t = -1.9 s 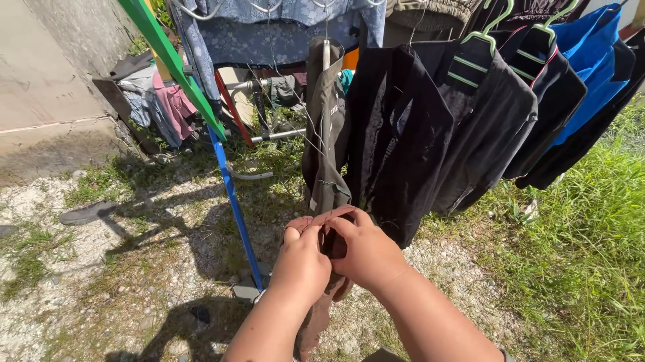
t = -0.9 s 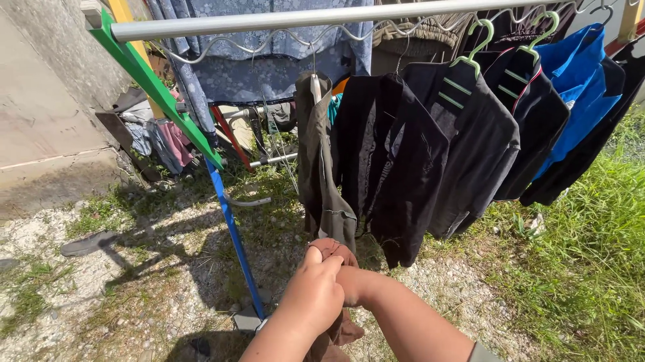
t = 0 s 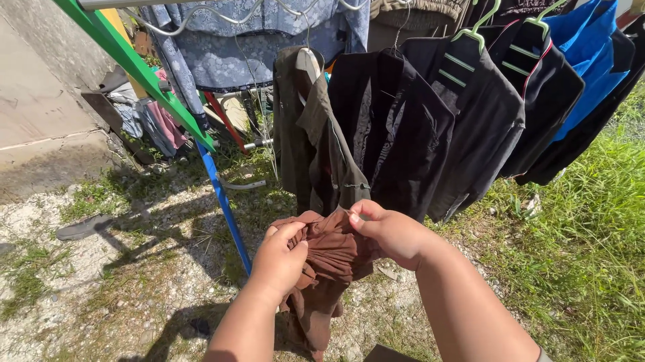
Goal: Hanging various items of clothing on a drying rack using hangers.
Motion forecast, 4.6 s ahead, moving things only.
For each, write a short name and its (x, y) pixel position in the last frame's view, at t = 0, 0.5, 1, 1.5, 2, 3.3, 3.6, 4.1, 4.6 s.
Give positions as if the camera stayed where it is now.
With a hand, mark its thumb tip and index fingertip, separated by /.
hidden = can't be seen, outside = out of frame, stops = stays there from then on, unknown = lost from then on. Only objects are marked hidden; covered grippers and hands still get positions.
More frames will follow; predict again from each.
brown checked shirt: (324, 269) (330, 275) (335, 275) (330, 293) (319, 306) (337, 246) (338, 249) (299, 258) (274, 275)
left hand: (305, 243)/(302, 225) (309, 237)/(303, 226) (328, 230)/(328, 235) (320, 235)/(320, 239) (334, 253)/(327, 254) (301, 254)/(295, 236) (295, 250)/(280, 220) (281, 204)/(274, 184) (248, 225)/(218, 205)
right hand: (352, 216)/(351, 220) (359, 202)/(373, 199) (351, 202)/(361, 201) (333, 255)/(329, 253) (323, 273)/(315, 270) (451, 140)/(439, 149) (455, 140)/(458, 145) (347, 240)/(355, 228) (311, 214)/(303, 211)

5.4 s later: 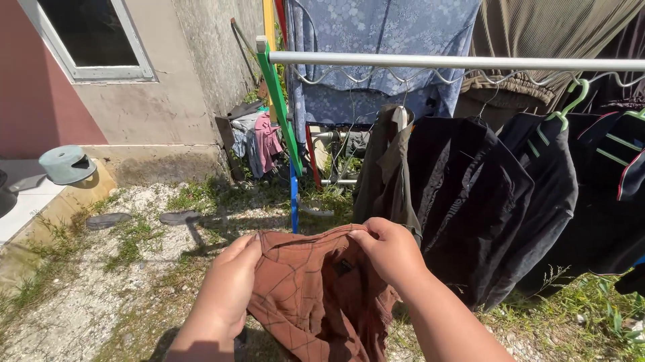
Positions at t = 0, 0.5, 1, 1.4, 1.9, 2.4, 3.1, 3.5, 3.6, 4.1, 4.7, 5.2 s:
brown checked shirt: (317, 292) (246, 217) (238, 197) (277, 216) (320, 247) (356, 281) (389, 263) (375, 248) (366, 256) (367, 283) (362, 269) (362, 292)
thin wire hanger: (364, 153) (364, 153) (364, 153) (376, 160) (395, 253) (368, 252) (403, 227) (413, 174) (415, 183) (359, 244) (330, 227) (363, 254)
left hand: (257, 237)/(275, 234) (228, 187)/(252, 188) (225, 172)/(250, 177) (262, 155)/(282, 159) (286, 163)/(300, 166) (347, 194)/(360, 203) (348, 210)/(331, 175) (342, 177)/(329, 177) (346, 180)/(332, 180) (301, 252)/(288, 252) (294, 253)/(283, 259) (302, 245)/(292, 246)
right hand: (353, 233)/(360, 238) (325, 177)/(350, 165) (351, 179)/(348, 168) (389, 197)/(384, 187) (474, 289)/(465, 317) (423, 268)/(407, 277) (485, 250)/(454, 269) (445, 296)/(414, 279) (394, 301)/(385, 288) (444, 236)/(435, 237) (387, 275)/(378, 252) (425, 247)/(436, 255)

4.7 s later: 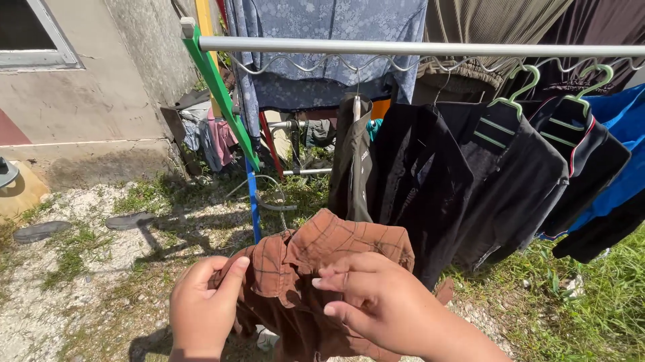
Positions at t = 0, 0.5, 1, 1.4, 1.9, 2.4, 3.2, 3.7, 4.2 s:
brown checked shirt: (317, 277) (313, 306) (303, 275) (276, 205) (260, 174) (256, 173) (231, 170) stops
thin wire hanger: (285, 229) (319, 258) (328, 229) (312, 150) (246, 104) (250, 96) (234, 98) (234, 98) hidden
left hand: (246, 262)/(234, 268) (250, 255)/(241, 256) (244, 253)/(204, 216) (186, 269)/(176, 249) (245, 223)/(247, 218) (248, 224)/(250, 217) (227, 242)/(219, 225) (168, 335)/(157, 308) outside
right hand: (340, 284)/(330, 260) (383, 247)/(394, 254) (391, 230)/(403, 241) (365, 164)/(375, 187) (286, 127)/(304, 153) (289, 125)/(304, 151) (276, 197)/(281, 161) (204, 337)/(202, 311) outside/(47, 344)

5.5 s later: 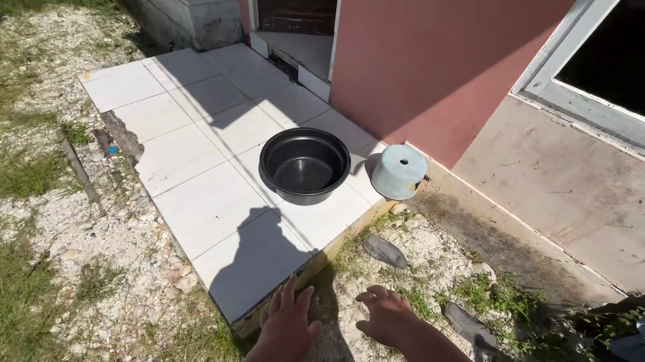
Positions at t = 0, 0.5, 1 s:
left hand: (320, 330)/(309, 292) (325, 267)/(321, 257) unknown
right hand: (357, 327)/(359, 298) (342, 259)/(346, 240) (331, 227)/(326, 209)

